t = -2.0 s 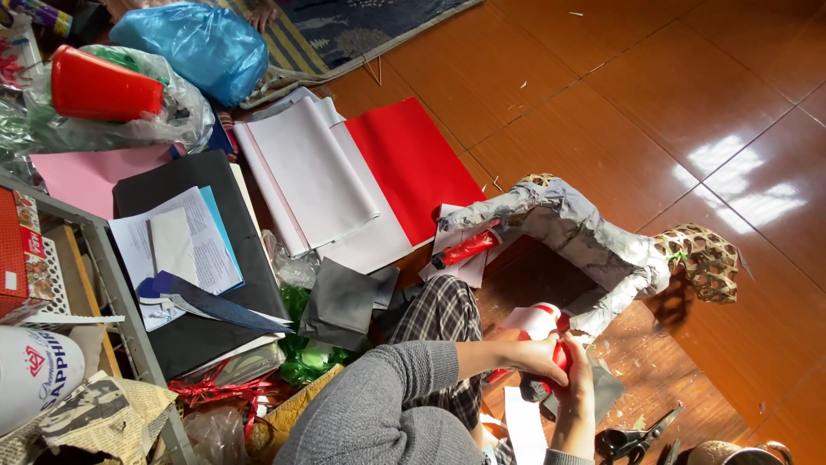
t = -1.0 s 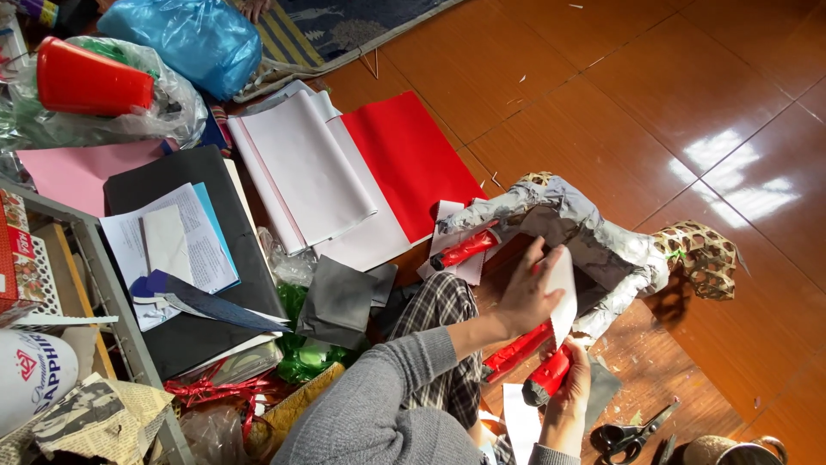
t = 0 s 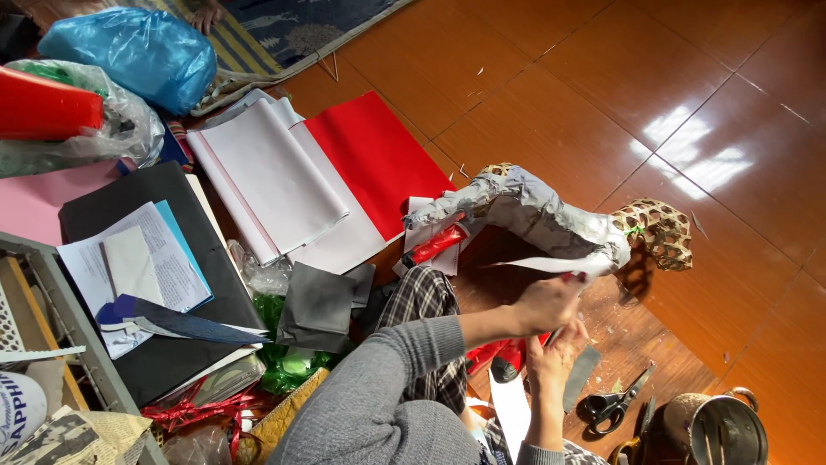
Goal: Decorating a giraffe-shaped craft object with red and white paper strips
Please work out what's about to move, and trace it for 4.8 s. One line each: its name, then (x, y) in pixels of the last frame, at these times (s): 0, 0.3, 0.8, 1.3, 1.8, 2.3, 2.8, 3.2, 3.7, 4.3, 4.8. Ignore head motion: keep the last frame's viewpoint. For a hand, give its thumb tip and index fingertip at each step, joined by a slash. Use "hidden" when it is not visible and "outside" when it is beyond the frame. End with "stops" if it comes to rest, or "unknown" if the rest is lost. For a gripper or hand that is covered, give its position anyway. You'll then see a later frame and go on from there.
red and white paper strip: (558, 267) (605, 304) (573, 324) (584, 362) (528, 303) (621, 270) (623, 341) (576, 325) (560, 320) (533, 285) (566, 258)
left hand: (578, 301)/(591, 281) (583, 351)/(611, 327) (562, 340)/(547, 314) (555, 342)/(541, 306) (561, 339)/(543, 294) (608, 319)/(643, 287) (571, 323)/(552, 284) (571, 336)/(552, 287) (557, 328)/(546, 290) (580, 342)/(559, 289) (565, 270)/(566, 229)
right hand: (533, 328)/(574, 312) (562, 341)/(564, 336) (586, 363)/(595, 350) (579, 357)/(581, 349) (538, 302)/(536, 306) (553, 311)/(584, 303) (573, 317)/(572, 321) (569, 315)/(563, 314) (564, 337)/(552, 340) (564, 280)/(544, 289) (570, 284)/(546, 295)

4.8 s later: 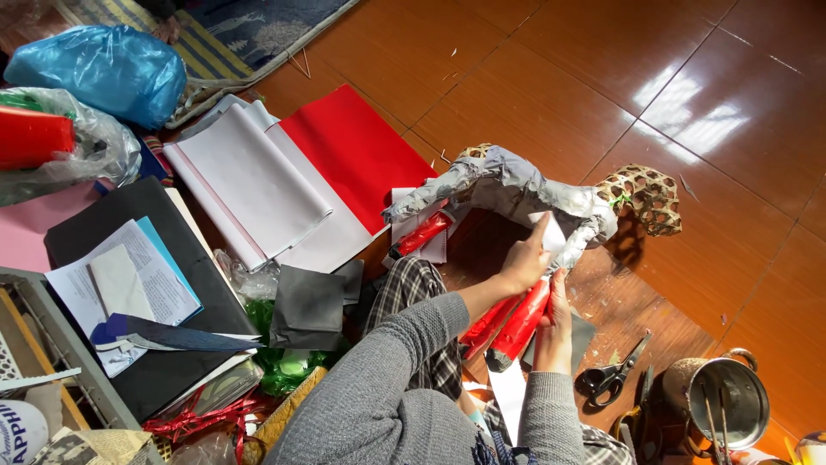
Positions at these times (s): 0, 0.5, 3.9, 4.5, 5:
red and white paper strip: (550, 240) (569, 240) (572, 263) (553, 265) (551, 267)
wooden glue stick: (711, 429) (711, 429) (670, 392) (622, 371) (558, 300)
left hand: (550, 253)/(548, 211) (560, 261)/(576, 224) (570, 270)/(575, 256) (555, 270)/(566, 244) (541, 279)/(561, 249)
right hand: (559, 266)/(536, 279) (543, 285)/(562, 273) (653, 407)/(631, 395) (608, 370)/(613, 364) (575, 341)/(577, 326)

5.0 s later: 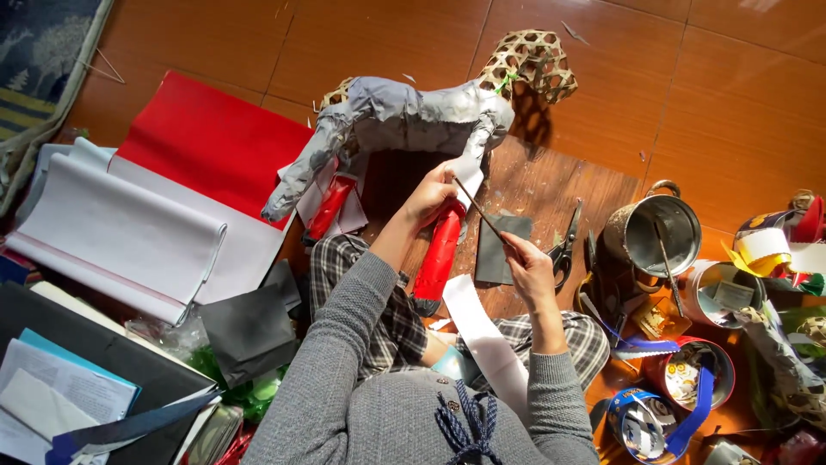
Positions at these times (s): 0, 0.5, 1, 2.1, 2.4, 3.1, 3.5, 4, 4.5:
paper-covered giraffe figure: (419, 119) (423, 114) (429, 109) (428, 119) (428, 114) (425, 114) (435, 120) (437, 119) (438, 113)
red and white paper strip: (462, 181) (470, 181) (491, 196) (474, 194) (471, 192) (468, 194) (474, 201) (469, 227) (481, 196)
wooden glue stick: (480, 212) (638, 249) (680, 266) stops
left hand: (457, 198)/(465, 158) (458, 189)/(478, 151) (483, 155)/(475, 135) (481, 203)/(464, 183) (495, 212)/(472, 175) (463, 168)/(466, 160) (468, 151)/(456, 137) (490, 194)/(478, 170) (282, 178)/(267, 171)
right hand: (505, 247)/(502, 232) (634, 245)/(637, 256) (475, 203)/(469, 208) (506, 206)/(512, 200) (462, 173)/(468, 190) (480, 165)/(483, 157) (473, 230)/(473, 219) (449, 259)/(452, 255) (447, 279)/(452, 262)

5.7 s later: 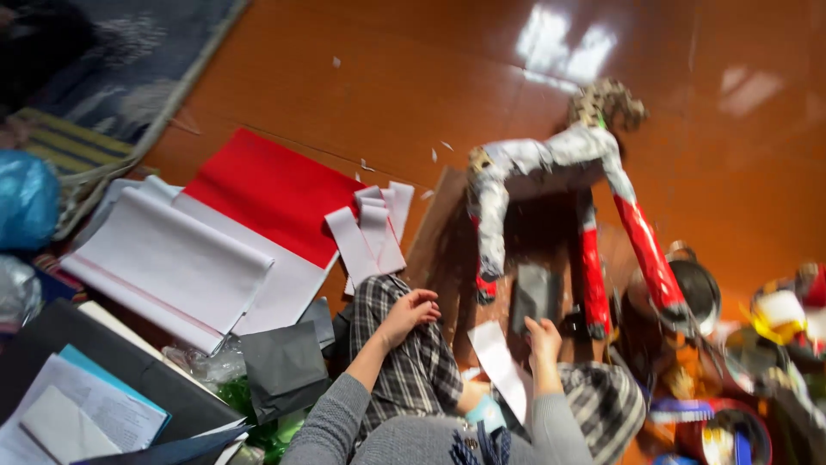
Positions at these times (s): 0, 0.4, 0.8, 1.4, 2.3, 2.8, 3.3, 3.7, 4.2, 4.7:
paper-covered giraffe figure: (552, 161) (552, 161) (552, 161) (545, 173) (514, 191) stops
dark gray paper square: (536, 297) (463, 303) (435, 315) (442, 299) (427, 305) (436, 304) (456, 308) (455, 306) (462, 304) (467, 292)
left hand: (431, 303)/(436, 293) (434, 312)/(435, 290) (416, 290)/(426, 298) (414, 283)/(429, 293) (415, 289)/(425, 297) (427, 288)/(440, 298) (433, 302)/(440, 307) (432, 299)/(443, 303) (436, 295)/(449, 300) (440, 287)/(462, 296)
right hand: (524, 317)/(534, 320) (442, 332)/(440, 322) (468, 305)/(453, 314) (508, 233)/(490, 242) (481, 292)/(477, 281) (483, 320)/(481, 328) (487, 320)/(491, 310) (487, 317)/(492, 310) (516, 314)/(514, 309) (468, 318)/(467, 318)

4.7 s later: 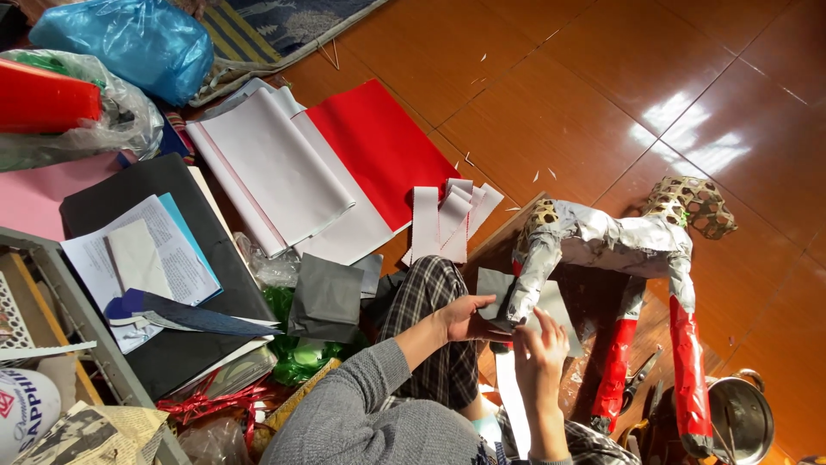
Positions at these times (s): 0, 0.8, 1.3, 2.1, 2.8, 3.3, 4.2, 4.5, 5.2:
paper-covered giraffe figure: (612, 240) (612, 241) (609, 242) (609, 245) (604, 242) (609, 248) (584, 246) (603, 245) (620, 239)
dark gray paper square: (527, 310) (516, 308) (508, 304) (522, 313) (530, 326) (532, 329) (512, 318) stops
long white-backed red paper strip: (512, 400) (512, 400) (512, 400) (512, 400) (512, 400) (512, 400) (512, 400) (512, 400) (525, 382)
left hand: (497, 295)/(513, 313) (515, 324)/(521, 312) (515, 313)/(521, 310) (528, 296)/(517, 285) (554, 295)/(537, 281) (548, 300)/(540, 290) (538, 295)/(535, 298) (536, 303)/(530, 303) (535, 296)/(528, 304)
right hand: (518, 333)/(518, 332) (528, 315)/(543, 314) (525, 308)/(533, 312) (530, 293)/(537, 291) (548, 290)/(542, 291) (513, 347)/(518, 342) (531, 302)/(526, 297) (539, 352)/(541, 348) (535, 387)/(532, 396)

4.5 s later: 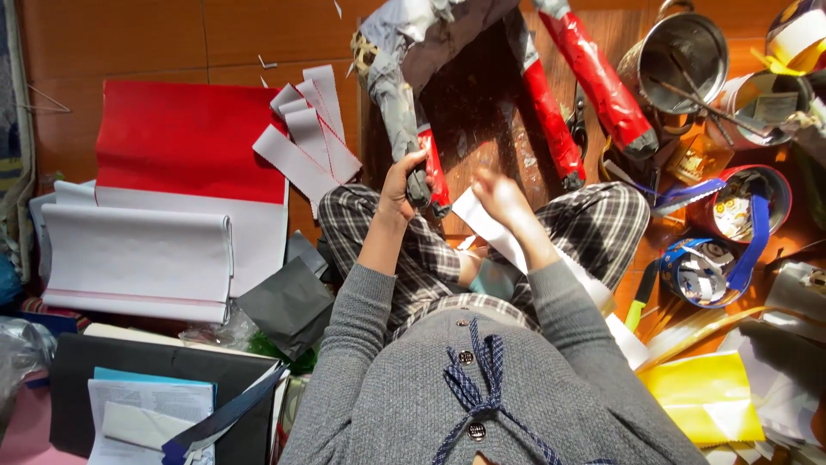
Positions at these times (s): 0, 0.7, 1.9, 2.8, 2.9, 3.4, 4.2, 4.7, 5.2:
paper-covered giraffe figure: (432, 28) (436, 8) (421, 24) (428, 32) (423, 34) (430, 14) (441, 2) outside (426, 2)
dark gray paper square: (418, 187) (415, 188) (418, 179) (421, 181) (418, 181) (421, 179) (402, 184) (393, 184) (393, 182)
long white-backed red paper strip: (497, 232) (480, 219) (452, 215) (463, 215) (462, 215) (465, 199) (574, 149) (667, 59) (675, 173)
left hand: (427, 153)/(425, 155) (419, 148)/(421, 162) (419, 147)/(426, 148) (426, 148)/(439, 157) (424, 146)/(438, 159) (424, 147)/(430, 150) (413, 151)/(413, 155) (397, 145)/(407, 145) (397, 141)/(405, 136)
right hand: (473, 183)/(475, 175) (498, 207)/(504, 213) (468, 197)/(476, 206) (480, 455)/outside (480, 445)/(459, 461) (530, 424)/(518, 396) (610, 156)/(606, 128) (665, 64)/(672, 53) (682, 76)/(681, 57)

